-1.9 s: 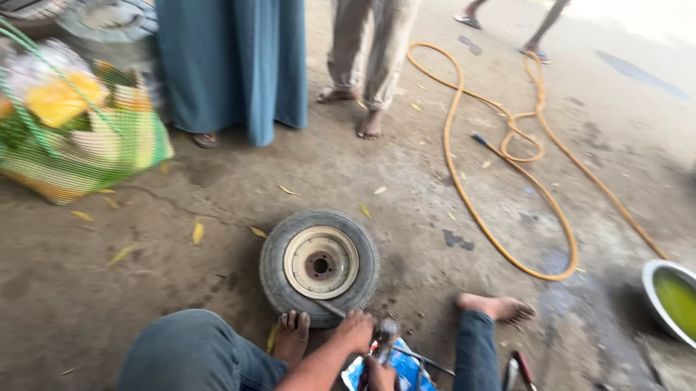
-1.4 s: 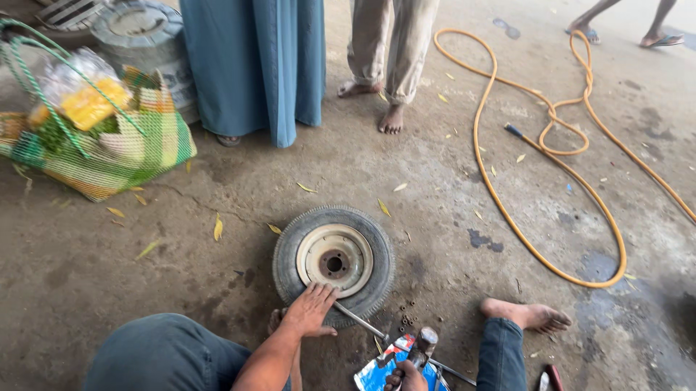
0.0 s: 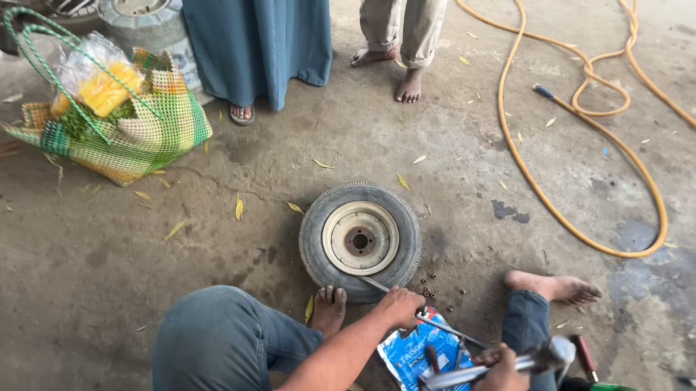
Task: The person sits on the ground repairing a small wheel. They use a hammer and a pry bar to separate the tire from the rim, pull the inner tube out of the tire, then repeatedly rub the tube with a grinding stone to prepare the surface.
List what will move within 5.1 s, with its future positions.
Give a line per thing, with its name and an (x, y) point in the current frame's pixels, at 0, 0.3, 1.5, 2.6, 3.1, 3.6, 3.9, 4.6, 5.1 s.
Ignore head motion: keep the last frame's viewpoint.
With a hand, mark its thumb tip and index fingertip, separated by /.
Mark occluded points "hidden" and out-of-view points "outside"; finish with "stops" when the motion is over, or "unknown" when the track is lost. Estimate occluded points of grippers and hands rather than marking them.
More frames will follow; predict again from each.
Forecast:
steel-handled hammer: (509, 365) (413, 354) (539, 373) (428, 349) (417, 349) (445, 355) (451, 353) (446, 358) (520, 362)
metal pry bar: (394, 295) (389, 294) (425, 268) (400, 293) (393, 294) (401, 287) (401, 287) (401, 291) (396, 291)
left hand: (417, 321)/(418, 310) (402, 309)/(411, 300) (444, 290)/(441, 271) (420, 321)/(424, 308) (418, 319)/(420, 307) (365, 304)/(363, 258) (383, 300)/(365, 258) (422, 305)/(425, 306) (413, 301)/(416, 297)
right hand: (486, 339)/(482, 349) (406, 336)/(409, 342) (556, 350)/(547, 358) (428, 329)/(426, 333) (414, 334)/(419, 339) (447, 330)/(443, 338) (454, 333)/(451, 336) (435, 342)/(436, 350) (505, 338)/(504, 344)

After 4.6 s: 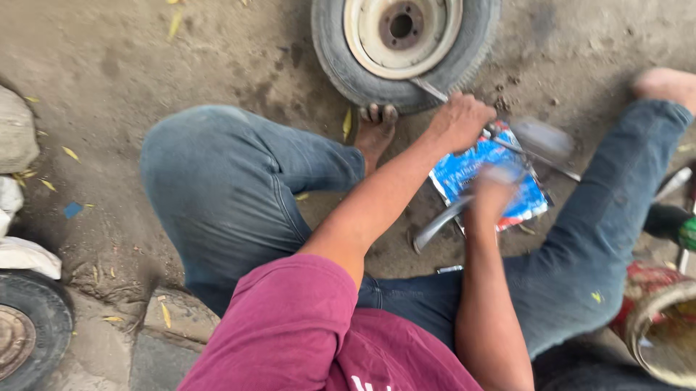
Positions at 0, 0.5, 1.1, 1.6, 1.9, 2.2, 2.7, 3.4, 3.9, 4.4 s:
steel-handled hammer: (495, 182) (595, 194) (487, 181) (562, 213) (566, 200) (551, 193) (478, 170) (497, 187) (487, 196) (451, 194)
metal pry bar: (451, 104) (445, 104) (391, 115) (411, 113) (460, 116) (439, 103) (437, 101) (430, 120) (413, 112) (403, 110)
left hand: (480, 122)/(483, 123) (469, 115)/(474, 110) (408, 148)/(404, 148) (428, 139)/(428, 133) (481, 138)/(477, 132) (475, 113)/(455, 109) (468, 111)/(451, 111) (465, 120)/(443, 121) (457, 125)/(436, 125) (444, 120)/(425, 122)
right hand: (486, 165)/(485, 174) (585, 166)/(581, 172) (481, 154)/(486, 158) (570, 180)/(556, 198) (561, 171)/(558, 189) (535, 168)/(534, 178) (460, 156)/(464, 164) (465, 173)/(473, 167) (457, 184)/(463, 191) (428, 188)/(440, 170)

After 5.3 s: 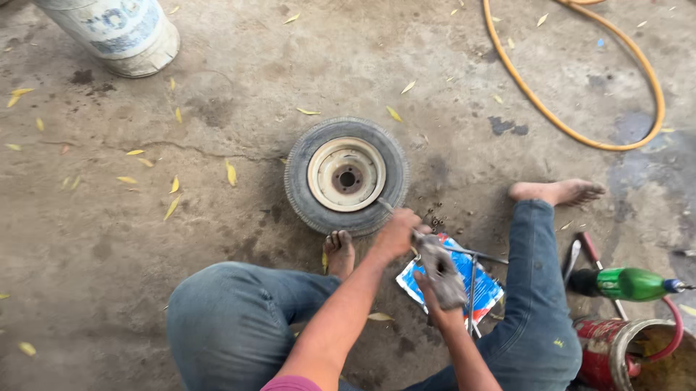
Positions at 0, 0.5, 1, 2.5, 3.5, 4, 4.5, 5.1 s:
steel-handled hammer: (439, 280) (445, 281) (434, 286) (405, 278) (487, 317) outside (510, 305) (512, 304)
metal pry bar: (399, 218) (392, 217) (387, 228) (354, 228) (415, 313) stops
left hand: (425, 230)/(414, 228) (417, 218)/(401, 224) (408, 224)/(397, 230) (375, 238)/(368, 234) (375, 172)/(365, 160) (363, 226)/(355, 210) (362, 244)/(368, 204) (361, 224)/(378, 195)
right hand: (419, 277)/(427, 276) (423, 274)/(431, 275) (415, 282)/(421, 275) (384, 279)/(393, 278) (466, 302)/(469, 311) (572, 388)/outside (478, 287)/(477, 298) (517, 279)/(505, 298)

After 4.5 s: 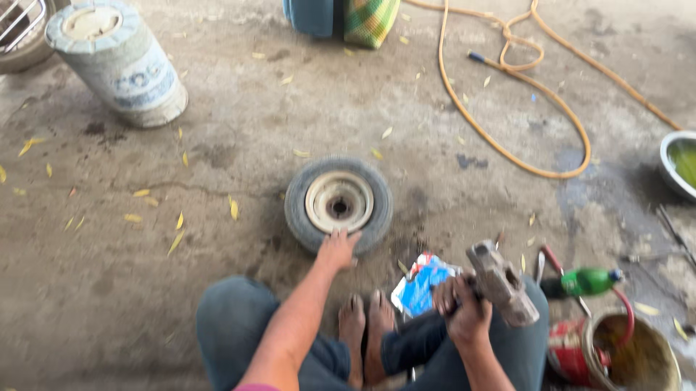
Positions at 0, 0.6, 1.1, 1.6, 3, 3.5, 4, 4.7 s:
small grey rubber tire: (338, 205) (339, 211) (366, 232) (363, 234) (348, 218) (345, 224) (352, 222) (379, 233)
cream wheel rim half with hub: (339, 203) (340, 207) hidden hidden (358, 214) (291, 219) stops
steel-handled hammer: (484, 291) (484, 288) (475, 301) (480, 311) (409, 258) (382, 279) (379, 310) (367, 332)
left hand: (356, 264)/(360, 229) (353, 249)/(368, 222) (377, 196)/(375, 194) (368, 200)/(364, 200) (335, 182)/(332, 183) (327, 186)/(327, 183) (341, 188)/(334, 185) (388, 207)/(363, 188)
right hand: (458, 279)/(458, 289) (489, 278)/(482, 296) (479, 276)/(477, 293) (478, 289)/(479, 297) (408, 261)/(408, 266) (376, 290)/(376, 295) (373, 323)/(377, 327) (397, 295)/(411, 295)

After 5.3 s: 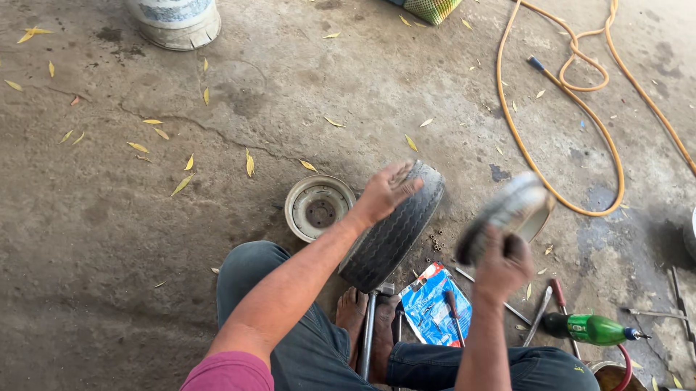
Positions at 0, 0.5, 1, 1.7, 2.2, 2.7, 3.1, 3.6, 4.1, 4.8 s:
small grey rubber tire: (394, 226) (388, 217) (398, 209) (407, 215) (415, 212) (418, 215) (410, 211) (409, 226) (400, 224) (408, 225)
cream wheel rim half with hub: (320, 210) (320, 210) (320, 210) (320, 210) (328, 203) (307, 217) (287, 225) stops
rusty ring-shaped rim half: (507, 220) (371, 146) (345, 171) (325, 206) (320, 207) (304, 216) (284, 223) stops
left hand: (419, 184)/(409, 160) (326, 136)/(333, 133) (305, 146)/(302, 149) (324, 191)/(312, 181) (299, 201)/(287, 197) (276, 213)/(264, 209) (369, 174)/(348, 146) (426, 216)/(397, 183) (417, 217)/(386, 186) (434, 211)/(403, 183)
right hand: (491, 226)/(493, 239) (376, 206)/(390, 175) (396, 223)/(407, 195) (402, 237)/(411, 213) (421, 218)/(424, 200) (422, 217)/(426, 199) (412, 222)/(411, 203) (438, 237)/(398, 228) (438, 227)/(408, 214) (433, 223)/(402, 208)

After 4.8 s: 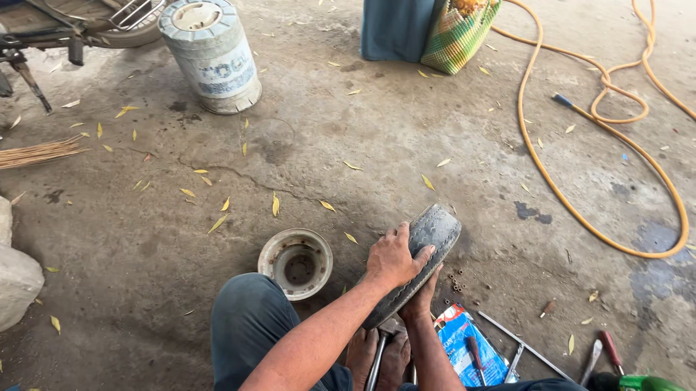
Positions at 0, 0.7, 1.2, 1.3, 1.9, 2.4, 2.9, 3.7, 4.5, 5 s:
small grey rubber tire: (413, 266) (414, 260) (409, 264) (410, 264) (427, 276) (418, 278) (407, 253) (396, 247) (395, 269) (407, 263)
black inner tube: hidden hidden hidden hidden hidden hidden hidden (409, 277) (391, 330) (400, 316)
left hand: (432, 250)/(403, 223) (436, 242)/(406, 215) (434, 254)/(405, 223) (434, 253)/(404, 223) (478, 295)/(453, 250) (460, 289)/(453, 258) (445, 262)/(447, 221) (429, 258)/(411, 210) (415, 294)/(410, 246) (420, 290)/(422, 243)
right hand: (443, 265)/(413, 249) (440, 260)/(413, 247) (423, 242)/(396, 234) (421, 241)/(395, 233) (430, 249)/(406, 242) (439, 252)/(415, 245) (423, 256)/(404, 249) (433, 245)/(413, 248) (409, 275)/(390, 273) (414, 261)/(425, 246)

